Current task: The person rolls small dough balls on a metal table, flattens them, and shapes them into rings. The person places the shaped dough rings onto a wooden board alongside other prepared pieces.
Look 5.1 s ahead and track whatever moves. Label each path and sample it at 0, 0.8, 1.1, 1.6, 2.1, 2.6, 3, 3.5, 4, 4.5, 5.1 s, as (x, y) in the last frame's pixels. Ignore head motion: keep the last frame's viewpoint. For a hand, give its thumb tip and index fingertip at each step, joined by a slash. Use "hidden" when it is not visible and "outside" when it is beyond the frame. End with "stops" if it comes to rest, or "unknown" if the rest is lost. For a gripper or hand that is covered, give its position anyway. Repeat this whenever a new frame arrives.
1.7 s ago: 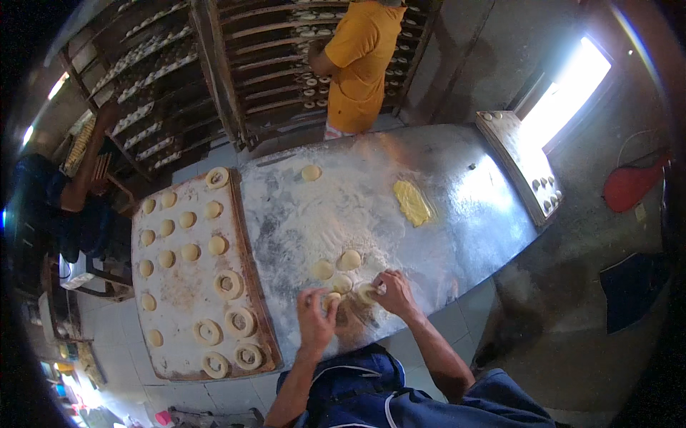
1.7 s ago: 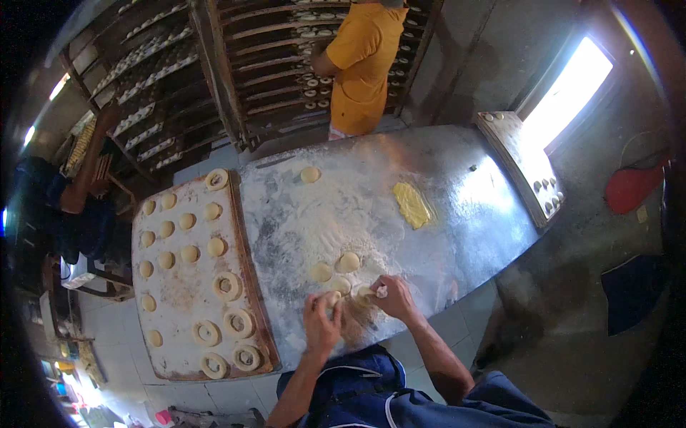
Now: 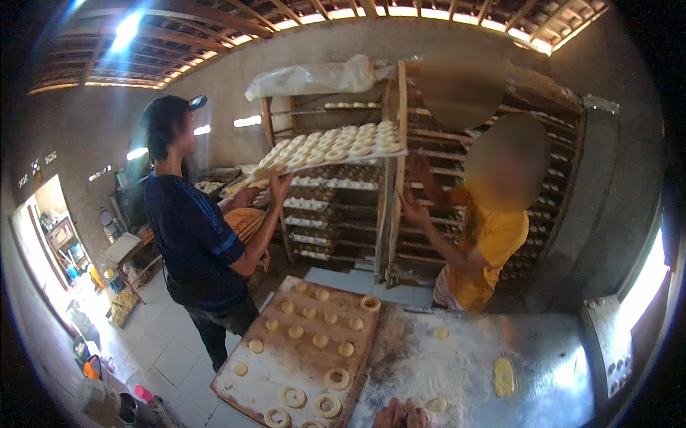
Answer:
dough piece shaped into a ring: (423, 419) (423, 419) (423, 419) (423, 419) (432, 412) (416, 411) (432, 418) (437, 414) (415, 415) (349, 418) (280, 412)
left hand: (405, 406)/(405, 399) (350, 410)/(350, 415) (337, 411)/(337, 417) (302, 360)/(300, 366) (311, 365)/(307, 359) (412, 412)/(411, 408) (425, 420)/(427, 413) (431, 407)/(427, 411) (410, 409)/(406, 415) (334, 404)/(343, 409) (280, 405)/(279, 410)
right hand: (399, 390)/(393, 396) (353, 422)/(361, 422) (337, 413)/(341, 424) (322, 377)/(332, 369) (428, 412)/(436, 405) (415, 416)/(424, 407) (429, 425)/(429, 409) (442, 404)/(429, 417) (420, 406)/(411, 417) (356, 410)/(357, 414) (276, 406)/(284, 412)

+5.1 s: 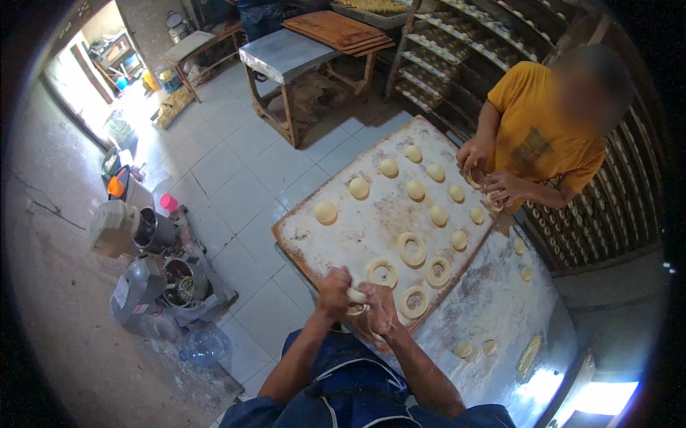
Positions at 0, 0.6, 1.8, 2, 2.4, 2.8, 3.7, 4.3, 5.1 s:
dough piece shaped into a ring: (357, 295) (319, 269) stops
dough piece shaped into a ring: (472, 356) (472, 356) (475, 369) (473, 365) (467, 364) (448, 352) (362, 280) (347, 249) (360, 248)
left hand: (352, 280)/(344, 283) (309, 256)/(305, 252) (474, 368)/(473, 362) (471, 349)/(468, 350) (465, 348)/(456, 354) (446, 335)/(440, 340) (351, 259)/(346, 266) (340, 235)/(341, 231) (468, 356)/(465, 351)
right hand: (358, 289)/(357, 294) (418, 340)/(428, 328) (487, 360)/(472, 350) (484, 357)/(463, 357) (484, 357)/(460, 357) (460, 343)/(442, 355) (372, 275)/(367, 277) (432, 336)/(445, 322) (465, 361)/(477, 352)

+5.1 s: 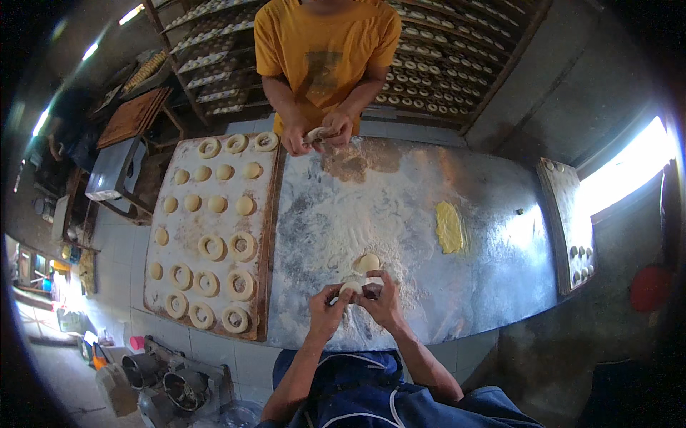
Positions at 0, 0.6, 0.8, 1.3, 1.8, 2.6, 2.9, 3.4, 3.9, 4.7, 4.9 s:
dough piece shaped into a ring: (352, 289) (358, 287) (359, 289) (309, 295) (243, 293) (188, 253) (194, 245) (189, 246) stops
dough piece shaped into a ring: (162, 236) (162, 236) (162, 236) (162, 236) (162, 236) (162, 236) (162, 236) (166, 234) (346, 290) (374, 296) (377, 296)
dough piece shaped into a ring: (155, 271) (155, 271) (155, 271) (155, 271) (155, 271) (155, 271) (155, 271) (154, 278) (300, 284) (342, 282) (342, 282)
left hand: (349, 290)/(348, 287) (354, 293)/(355, 283) (346, 277)/(347, 277) (294, 281)/(302, 285) (236, 280)/(240, 286) (171, 245)/(183, 254) (189, 236)/(186, 236) (169, 274)/(160, 271) (303, 291)/(301, 277) (370, 292)/(369, 284) (371, 304)/(366, 285)
right hand: (352, 296)/(367, 276) (373, 271)/(365, 276) (367, 278)/(358, 283) (314, 278)/(311, 294) (252, 296)/(247, 280) (190, 249)/(201, 249) (209, 253)/(210, 235) (170, 239)/(175, 235) (345, 298)/(350, 283) (373, 305)/(378, 285) (388, 276)/(377, 270)

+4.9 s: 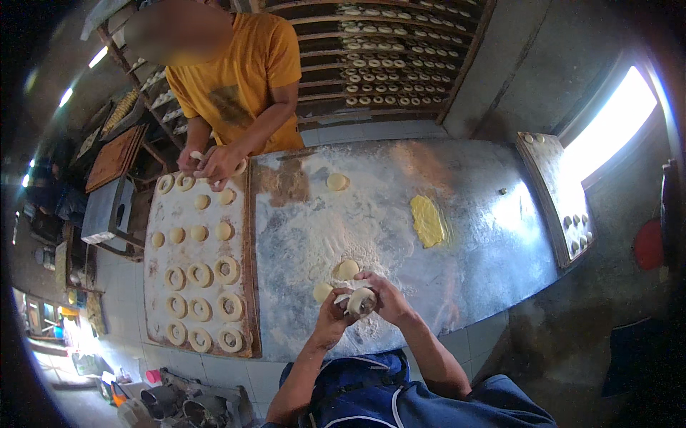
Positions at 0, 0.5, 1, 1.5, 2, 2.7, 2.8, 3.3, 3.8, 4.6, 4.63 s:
dough piece shaped into a ring: (359, 301) (316, 298) (226, 310) (209, 295) (166, 343) (158, 327) stops
dough piece shaped into a ring: (323, 291) (323, 291) (323, 291) (323, 291) (323, 291) (323, 291) (323, 291) (318, 297) (319, 305) (232, 312) (228, 312)
left hand: (355, 309)/(349, 291) (295, 288)/(305, 291) (225, 299)/(234, 302) (208, 288)/(209, 289) (157, 340)/(168, 336) (154, 318)/(146, 313) (170, 308)/(162, 300) (315, 299)/(315, 292) (313, 308)/(310, 296) (213, 305)/(224, 310) (209, 305)/(219, 309)
right hand: (368, 279)/(358, 275) (331, 277)/(325, 289) (237, 301)/(242, 298) (213, 274)/(220, 277) (172, 343)/(173, 338) (339, 294)/(344, 281) (348, 293)/(353, 282) (322, 302)/(331, 287) (322, 294)/(316, 285) (233, 303)/(248, 308) (229, 304)/(244, 308)

